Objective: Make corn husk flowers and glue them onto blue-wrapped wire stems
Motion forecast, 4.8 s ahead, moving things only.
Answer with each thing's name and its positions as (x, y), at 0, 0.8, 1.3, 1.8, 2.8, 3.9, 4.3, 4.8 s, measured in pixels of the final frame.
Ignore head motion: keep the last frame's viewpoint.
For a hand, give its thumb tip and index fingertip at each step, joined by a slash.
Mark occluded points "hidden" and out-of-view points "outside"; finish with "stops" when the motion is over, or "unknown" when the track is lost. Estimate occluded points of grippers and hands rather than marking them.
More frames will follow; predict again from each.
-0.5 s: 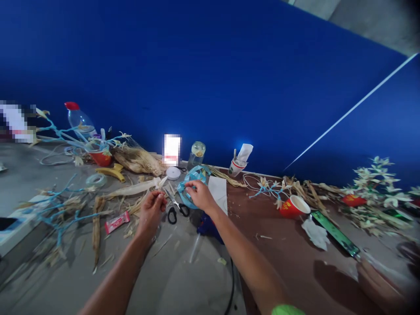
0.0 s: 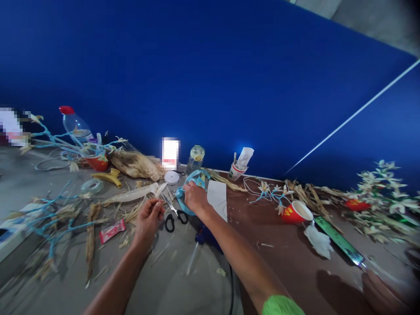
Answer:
bundle of light blue ribbon: (192, 188) (192, 188) (192, 188) (192, 188) (192, 188) (192, 188) (189, 195) (200, 169)
small corn husk flower: (160, 191) (157, 191) (170, 198) (193, 195) (189, 183) (174, 170) hidden hidden
left hand: (162, 202)/(161, 203) (159, 201)/(159, 202) (173, 210)/(172, 209) (174, 211)/(174, 210) (173, 212)/(175, 213) stops
right hand: (186, 193)/(183, 192) (189, 185)/(186, 179) (168, 209)/(168, 206) (186, 198)/(185, 202) (181, 187)/(181, 190) (174, 174)/(174, 173) (187, 189)/(188, 179) (206, 152)/(206, 151)

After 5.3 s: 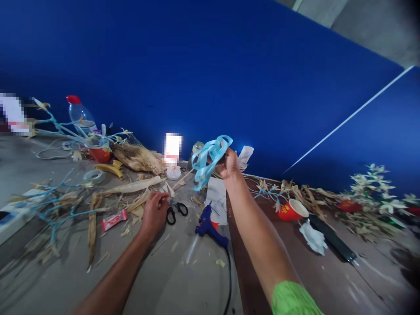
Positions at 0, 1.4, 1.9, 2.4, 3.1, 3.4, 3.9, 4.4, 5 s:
bundle of light blue ribbon: (209, 158) (192, 183) (192, 183) (192, 183) (190, 188) (195, 189) stops
small pale corn husk piece: hidden hidden hidden (172, 176) (167, 192) (171, 192) (175, 192) stops
left hand: (167, 197)/(170, 197) (159, 194)/(162, 192) unknown
right hand: (221, 139)/(216, 147) (198, 175)/(202, 163) (174, 186)/(175, 188) (177, 178)/(177, 183) (191, 183)/(198, 173) (171, 199)/(175, 198) (175, 197)/(176, 201) stops

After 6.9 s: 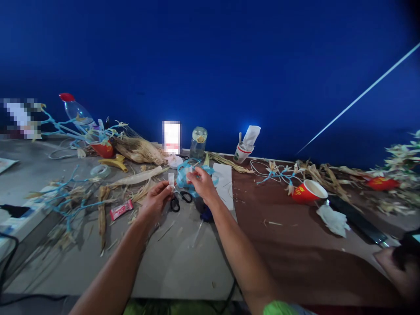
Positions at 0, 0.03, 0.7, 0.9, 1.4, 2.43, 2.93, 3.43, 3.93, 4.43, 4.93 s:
black-handled scissors: (178, 196) (178, 196) (178, 196) (175, 199) (177, 199) (179, 190) (175, 197) (173, 198) (173, 198) (175, 197) (194, 181)
small pale corn husk piece: (171, 179) (172, 179) (171, 181) (165, 178) (162, 177) (166, 179) (166, 179) (166, 179) (165, 179) (164, 179) (177, 187)
left hand: (174, 187)/(174, 185) (174, 187)/(174, 185) (171, 185)/(170, 178) (168, 184)/(164, 177) (165, 183)/(161, 176) (167, 184)/(165, 185) (168, 183)/(165, 185) (169, 183)/(165, 185) (168, 183)/(165, 185) (166, 183)/(163, 186) (176, 190)/(175, 190)
right hand: (189, 173)/(192, 170) (188, 174)/(192, 169) (199, 196)/(196, 196) (184, 200)/(185, 201) (182, 203)/(183, 198) (174, 194)/(174, 186) (170, 202)/(169, 195) (168, 204)/(167, 197) (170, 204)/(167, 197) (173, 203)/(168, 198) (184, 185)/(189, 175)

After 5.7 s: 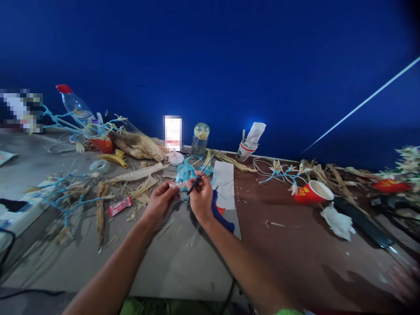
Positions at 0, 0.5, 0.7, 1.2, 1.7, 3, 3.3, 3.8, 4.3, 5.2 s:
black-handled scissors: (196, 182) (188, 186) (185, 190) (174, 199) (173, 199) (172, 199) (173, 199) (174, 200) (174, 201) (177, 195)
small pale corn husk piece: (177, 186) (169, 184) (160, 182) (157, 180) (157, 181) (154, 179) (154, 179) (155, 180) (155, 181) (151, 179)
left hand: (179, 187)/(177, 189) (171, 182)/(168, 185) (163, 179)/(161, 183) (156, 177)/(155, 181) (158, 177)/(156, 182) (156, 177)/(155, 180) (156, 177)/(155, 180) (156, 177)/(155, 179) (156, 177)/(155, 179) (152, 176)/(152, 179)
right hand: (188, 182)/(195, 173) (178, 190)/(183, 179) (174, 196)/(178, 185) (168, 208)/(169, 197) (168, 208)/(168, 199) (168, 207)/(167, 205) (171, 206)/(168, 203) (168, 209)/(168, 204) (168, 208)/(166, 204) (171, 201)/(175, 191)

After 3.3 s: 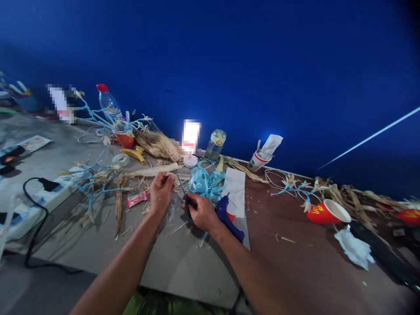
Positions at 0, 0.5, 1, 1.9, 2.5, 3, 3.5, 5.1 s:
small pale corn husk piece: (173, 177) (173, 178) (173, 178) (170, 177) (177, 175) (185, 179) (194, 183) (201, 184)
left hand: (175, 175)/(173, 178) (175, 175)/(173, 177) (175, 175)/(173, 177) (172, 173)/(170, 177) (177, 176)/(172, 177) (182, 179)/(179, 179) (189, 184)/(187, 185) (175, 179)/(176, 178)
right hand: (185, 205)/(182, 201) (182, 207)/(182, 203) (182, 207)/(180, 202) (185, 200)/(189, 191) (186, 204)/(190, 192) (186, 204)/(191, 198) (191, 187)/(191, 184) (205, 181)/(204, 187)

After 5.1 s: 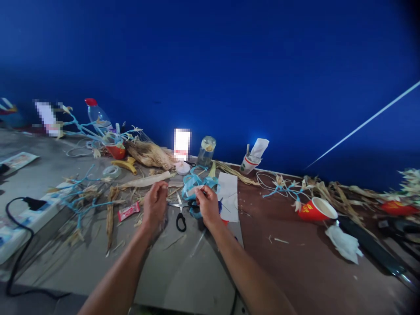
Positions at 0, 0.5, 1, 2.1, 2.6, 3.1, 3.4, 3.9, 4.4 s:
small pale corn husk piece: (193, 192) (193, 191) (192, 192) (199, 190) (208, 185) stops
left hand: (167, 188)/(168, 188) (156, 188)/(159, 184) (161, 183)/(160, 181) (178, 197)/(180, 199) (189, 194)/(196, 186) (185, 198)/(187, 202) (186, 195)/(187, 198) (184, 191)/(185, 194) (185, 194)/(184, 198)
right hand: (196, 189)/(196, 195) (197, 189)/(196, 195) (195, 190)/(195, 196) (199, 189)/(198, 193) (212, 184)/(210, 191) (211, 184)/(210, 191) stops

